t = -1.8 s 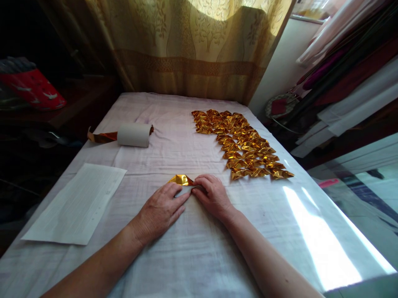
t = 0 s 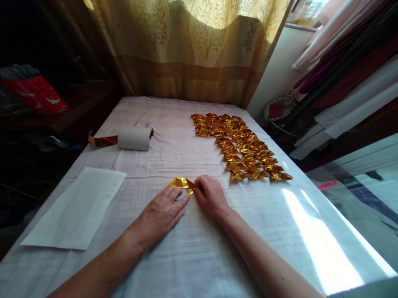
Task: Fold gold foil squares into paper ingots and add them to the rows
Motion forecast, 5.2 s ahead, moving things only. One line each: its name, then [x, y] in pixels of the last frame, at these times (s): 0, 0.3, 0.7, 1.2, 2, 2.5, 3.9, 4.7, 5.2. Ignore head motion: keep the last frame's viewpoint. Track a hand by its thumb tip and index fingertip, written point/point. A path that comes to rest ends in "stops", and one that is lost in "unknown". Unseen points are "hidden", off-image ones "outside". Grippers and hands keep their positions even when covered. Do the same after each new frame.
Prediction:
left hand: [182, 208]/[190, 198] [182, 208]/[190, 200] [180, 206]/[185, 204] [166, 196]/[170, 194] [171, 192]/[173, 190] [172, 192]/[170, 193] [171, 188]/[175, 185] [175, 205]/[177, 186] [173, 201]/[175, 186]
right hand: [195, 187]/[195, 188] [192, 190]/[194, 188] [190, 191]/[188, 191] [188, 198]/[187, 195] [188, 195]/[186, 195] [191, 190]/[188, 190] [182, 201]/[181, 182] [183, 201]/[184, 182] [175, 199]/[175, 181]

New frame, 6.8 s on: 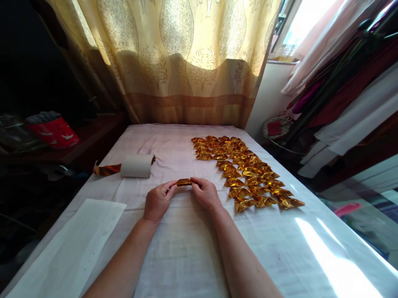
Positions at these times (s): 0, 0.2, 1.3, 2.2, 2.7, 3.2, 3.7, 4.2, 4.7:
gold foil paper ingot: [183, 182] [183, 181] [179, 186] [179, 187] [177, 187] [178, 186] [191, 174] [204, 162] [206, 161]
left hand: [174, 186]/[176, 183] [173, 186]/[175, 184] [169, 185]/[170, 187] [170, 187]/[171, 189] stops
right hand: [192, 184]/[187, 178] [192, 183]/[190, 178] [189, 187]/[186, 189] [189, 186]/[187, 190] [187, 188]/[185, 193] [188, 185]/[187, 187] [201, 173]/[201, 176] [213, 160]/[214, 163] [214, 160]/[215, 162]

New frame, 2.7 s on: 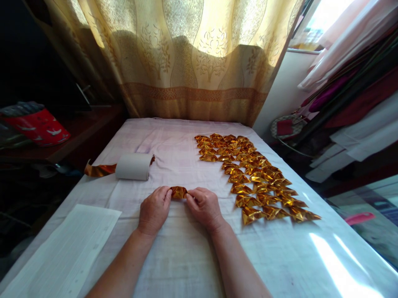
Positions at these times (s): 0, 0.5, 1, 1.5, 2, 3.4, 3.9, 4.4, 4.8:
gold foil paper ingot: [178, 193] [180, 192] [194, 178] [209, 164] stops
gold foil square with grey back: hidden hidden hidden hidden hidden [137, 166] [139, 166] [169, 198] [177, 207]
left hand: [169, 191]/[171, 193] [169, 190]/[171, 193] [173, 190]/[172, 195] [171, 191]/[171, 196] [170, 191]/[171, 196] [140, 171]/[125, 159] [138, 172]/[136, 165] [172, 206]/[167, 199] [173, 224]/[175, 205]
right hand: [190, 194]/[186, 199] [191, 191]/[189, 193] [205, 178]/[205, 181] [219, 162]/[219, 165] [220, 162]/[220, 164] [195, 190]/[191, 191] [196, 190]/[192, 192] [199, 204]/[196, 184] [199, 226]/[190, 210]

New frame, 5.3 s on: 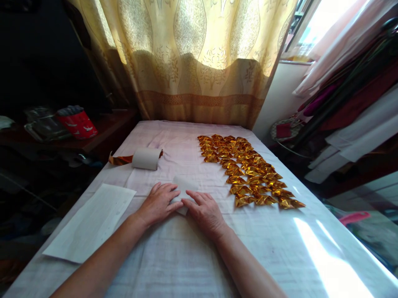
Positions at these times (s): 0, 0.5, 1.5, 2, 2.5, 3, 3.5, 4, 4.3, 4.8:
gold foil square with grey back: [183, 195] [182, 198] [185, 208] [186, 206] [187, 207] [188, 206] [188, 207] [187, 206] [187, 206] [184, 206]
left hand: [181, 204]/[181, 194] [175, 210]/[177, 212] [178, 202]/[177, 200] [179, 198]/[180, 192] [179, 196]/[179, 195] [179, 197]/[178, 196] [178, 196]/[178, 198] [179, 198]/[181, 198] [183, 203]/[181, 203] [184, 203]/[182, 203]
right hand: [189, 204]/[181, 200] [194, 213]/[189, 208] [197, 203]/[197, 200] [199, 201]/[198, 203] [200, 201]/[199, 201] [201, 202]/[200, 201] [201, 200]/[199, 200] [202, 198]/[198, 196] [198, 199]/[194, 204] [188, 202]/[187, 206]

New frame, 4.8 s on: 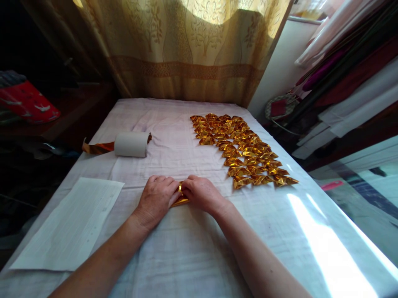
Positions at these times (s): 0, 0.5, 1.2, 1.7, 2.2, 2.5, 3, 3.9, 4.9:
left hand: [180, 191]/[178, 191] [182, 197]/[179, 190] [181, 197]/[180, 190] [181, 199]/[183, 195] [178, 218]/[182, 208] [168, 220]/[171, 211] [171, 219]/[174, 205] [172, 203]/[173, 209] [172, 195]/[168, 200]
right hand: [185, 189]/[184, 193] [187, 195]/[190, 199] [199, 199]/[195, 189] [194, 220]/[191, 198] [194, 220]/[192, 197] [194, 219]/[191, 197] [177, 227]/[174, 202] [195, 204]/[194, 201] [198, 191]/[202, 196]

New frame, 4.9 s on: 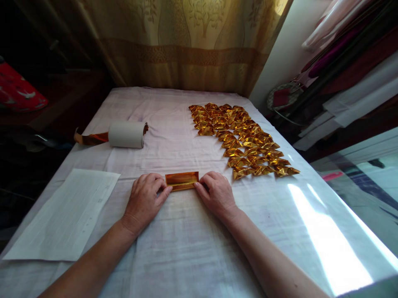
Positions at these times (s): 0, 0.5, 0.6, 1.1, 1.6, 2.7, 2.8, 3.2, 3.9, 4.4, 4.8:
left hand: [169, 186]/[165, 192] [169, 186]/[165, 192] [169, 186]/[165, 192] [170, 185]/[164, 191] [191, 209]/[194, 191] [161, 206]/[169, 192] [162, 206]/[169, 192] [164, 206]/[170, 191] [169, 193]/[169, 193] [168, 185]/[165, 176] [169, 187]/[165, 189]
right hand: [196, 182]/[200, 187] [196, 182]/[200, 187] [196, 181]/[200, 187] [195, 181]/[201, 187] [195, 181]/[199, 184] [199, 180]/[199, 180] [201, 180]/[198, 179] [168, 207]/[166, 186] [195, 201]/[193, 182] [200, 188]/[198, 182] [202, 189]/[198, 186]

